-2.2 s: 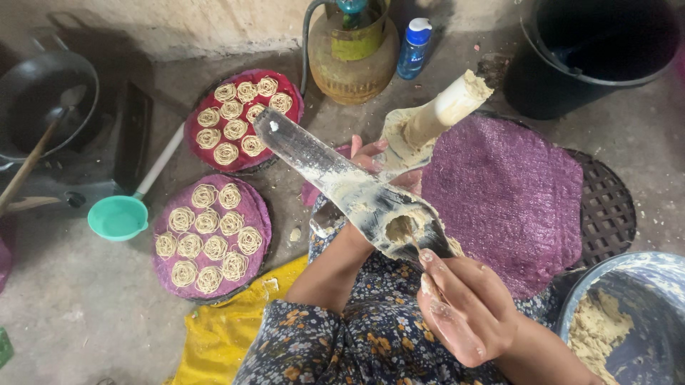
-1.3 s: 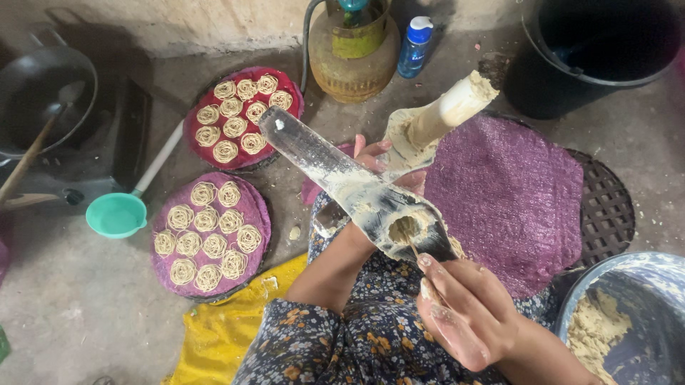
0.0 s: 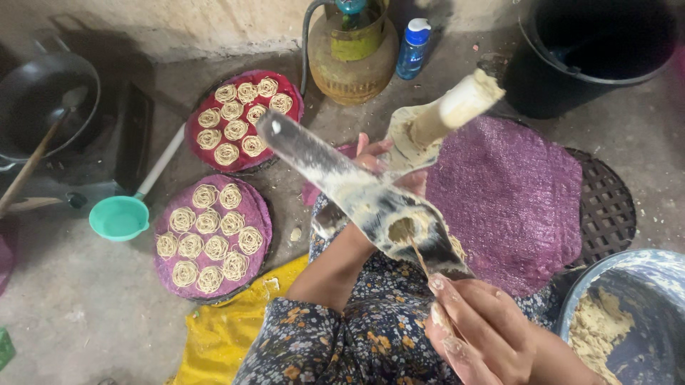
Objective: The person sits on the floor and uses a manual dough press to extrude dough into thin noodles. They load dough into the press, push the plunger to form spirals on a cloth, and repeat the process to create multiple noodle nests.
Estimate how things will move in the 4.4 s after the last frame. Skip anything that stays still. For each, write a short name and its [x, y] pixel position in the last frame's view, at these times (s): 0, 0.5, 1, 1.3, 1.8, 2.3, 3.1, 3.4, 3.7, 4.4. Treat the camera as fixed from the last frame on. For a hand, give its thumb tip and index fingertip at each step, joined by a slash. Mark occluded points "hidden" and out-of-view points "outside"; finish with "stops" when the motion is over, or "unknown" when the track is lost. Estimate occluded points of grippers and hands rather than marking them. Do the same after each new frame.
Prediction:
thin wooden stick: [421, 260] [413, 245] [414, 243] [415, 244] [413, 247] [415, 251] [413, 253] [411, 254] [414, 251] [411, 256]
left hand: [392, 162]/[399, 150] [409, 169]/[391, 146] [414, 173]/[390, 153] [417, 176]/[388, 156] [423, 177]/[399, 167] [425, 181]/[415, 176] [426, 186]/[406, 172] [427, 187]/[421, 180] stops
right hand: [425, 278]/[441, 292] [425, 274]/[444, 291] [424, 271]/[446, 294] [424, 271]/[449, 300] [423, 274]/[448, 303] [425, 275]/[447, 306] stops

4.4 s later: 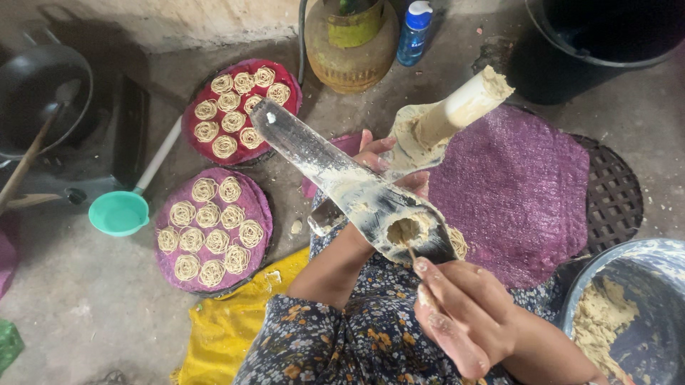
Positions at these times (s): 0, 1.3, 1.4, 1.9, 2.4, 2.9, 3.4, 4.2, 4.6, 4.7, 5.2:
right hand: [424, 277]/[447, 307] [422, 278]/[448, 309] [424, 279]/[450, 310] [425, 278]/[450, 308] [421, 279]/[448, 310] [429, 281]/[452, 310] [424, 275]/[447, 303] [424, 276]/[433, 275] [430, 290]/[454, 303] [425, 282]/[445, 299] [429, 281]/[451, 304]

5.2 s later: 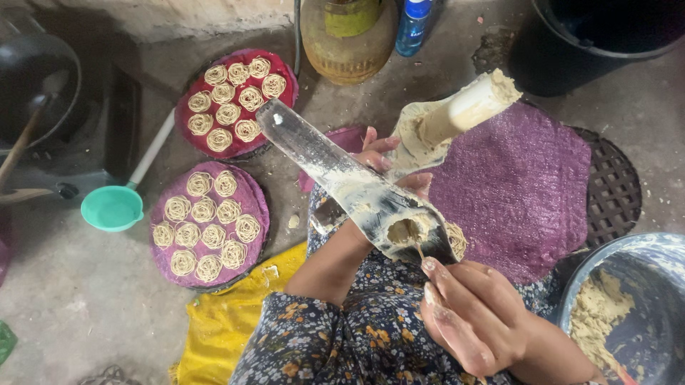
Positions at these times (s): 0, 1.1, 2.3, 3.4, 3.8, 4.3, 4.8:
dough press barrel with wooden handles: [392, 220] [394, 204] [393, 169] [394, 171] [393, 175] [369, 186] [360, 189]
dough press plunger with wooden handles: [431, 128] [430, 123] [439, 122] [452, 125] [440, 125] [358, 148] [338, 147]
left hand: [431, 181]/[429, 177] [430, 168]/[428, 160] [383, 142]/[430, 135] [385, 147]/[432, 139] [383, 149]/[425, 142] [341, 160]/[408, 154] [330, 167]/[389, 150]
right hand: [429, 280]/[452, 305] [642, 291]/[646, 282] [434, 213]/[460, 180] [426, 207]/[457, 184] [435, 204]/[451, 185] [467, 229]/[451, 210] [430, 242]/[434, 235]

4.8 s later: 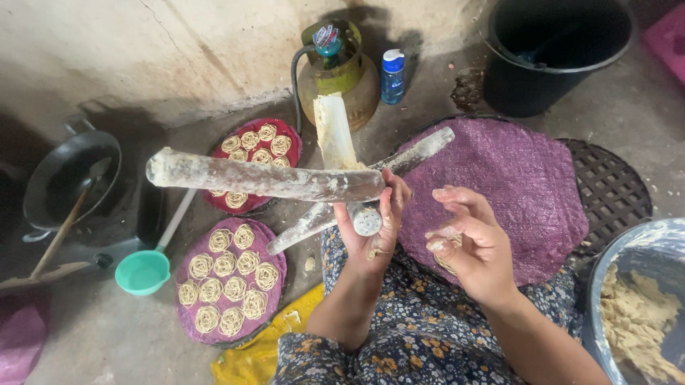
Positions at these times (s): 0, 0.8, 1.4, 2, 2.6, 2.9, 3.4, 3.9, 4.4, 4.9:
dough press barrel with wooden handles: [362, 211] [372, 210] [374, 210] [369, 210] [365, 210] [366, 207] [366, 206] [371, 202] [349, 140] [501, 181]
dough press plunger with wooden handles: [337, 176] [361, 176] [376, 176] [353, 176] [346, 175] [353, 172] [350, 170] [354, 163] [373, 153] [555, 240]
left hand: [333, 195]/[382, 172] [354, 183]/[395, 178] [363, 185]/[399, 179] [343, 190]/[389, 175] [338, 193]/[384, 174] [347, 192]/[392, 174] [346, 189]/[383, 173] [343, 186]/[385, 170] [344, 141]/[393, 133] [502, 202]/[514, 168]
right hand: [431, 245]/[433, 238] [401, 228]/[414, 207] [407, 225]/[422, 204] [447, 235]/[442, 226] [408, 252]/[405, 244] [384, 262]/[382, 230] [392, 258]/[400, 240] [472, 249]/[480, 240] [631, 323]/[637, 326] outside

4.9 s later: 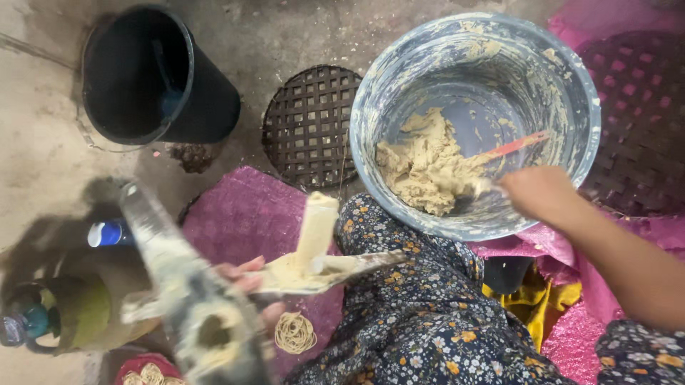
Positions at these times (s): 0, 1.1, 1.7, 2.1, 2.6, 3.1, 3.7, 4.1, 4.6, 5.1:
dough press barrel with wooden handles: [209, 321] [317, 249] [367, 185] [361, 173] [336, 169] [363, 172] [368, 169] [319, 155] [319, 166] [346, 163]
dough press plunger with wooden handles: [305, 267] [337, 228] [329, 145] [317, 141] [283, 135] [318, 138] [322, 139] [269, 137] [261, 141] [292, 128]
dough-covered spatula with brown handle: [487, 186] [438, 180] [483, 131] [448, 166] [466, 113] [436, 161] [444, 142] [459, 112] [439, 129] [412, 120]
left hand: [227, 339]/[211, 283] [334, 248]/[309, 217] [377, 192]/[365, 153] [367, 167]/[345, 140] [353, 158]/[328, 135] [371, 169]/[345, 144] [366, 177]/[339, 142] [326, 140]/[319, 128] [329, 150]/[315, 132] [342, 156]/[329, 137]
right hand: [521, 192]/[499, 185] [443, 186]/[438, 179] [516, 136]/[480, 115] [456, 158]/[423, 155] [534, 109]/[519, 69] [445, 169]/[413, 148] [509, 141]/[444, 118] [513, 129]/[481, 97] [462, 150]/[458, 128] [441, 146]/[438, 129]

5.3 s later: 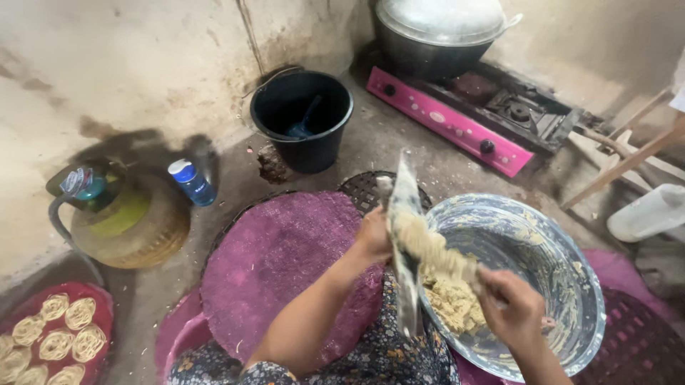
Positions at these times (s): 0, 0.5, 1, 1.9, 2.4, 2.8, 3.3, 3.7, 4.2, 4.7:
dough press barrel with wooden handles: [406, 237] [420, 247] [400, 239] [317, 218] [285, 281] [281, 313] [269, 298] [294, 274] [265, 332] [287, 287]
dough press plunger with wooden handles: [384, 192] [396, 266] [414, 284] [385, 266] [382, 293] [343, 277] [332, 283] [320, 277] [357, 277] [309, 257]
dough-covered spatula with brown handle: [462, 268] [494, 264] [481, 257] [504, 269] hidden hidden hidden hidden hidden hidden
left hand: [413, 225]/[410, 214] [419, 232]/[411, 217] [400, 216]/[415, 219] [346, 237]/[350, 218] [306, 312]/[310, 277] [304, 318]/[301, 293] [283, 311]/[275, 283] [305, 285]/[294, 264] [135, 315]/[167, 193] [170, 221]/[207, 190]
right hand: [478, 287]/[478, 274] [532, 287]/[533, 262] [501, 287]/[504, 268] [526, 298]/[527, 282] [435, 274]/[376, 279] [364, 289]/[329, 285] [330, 326]/[341, 227] [329, 325]/[318, 254] [408, 300]/[346, 334] [359, 265]/[344, 280]

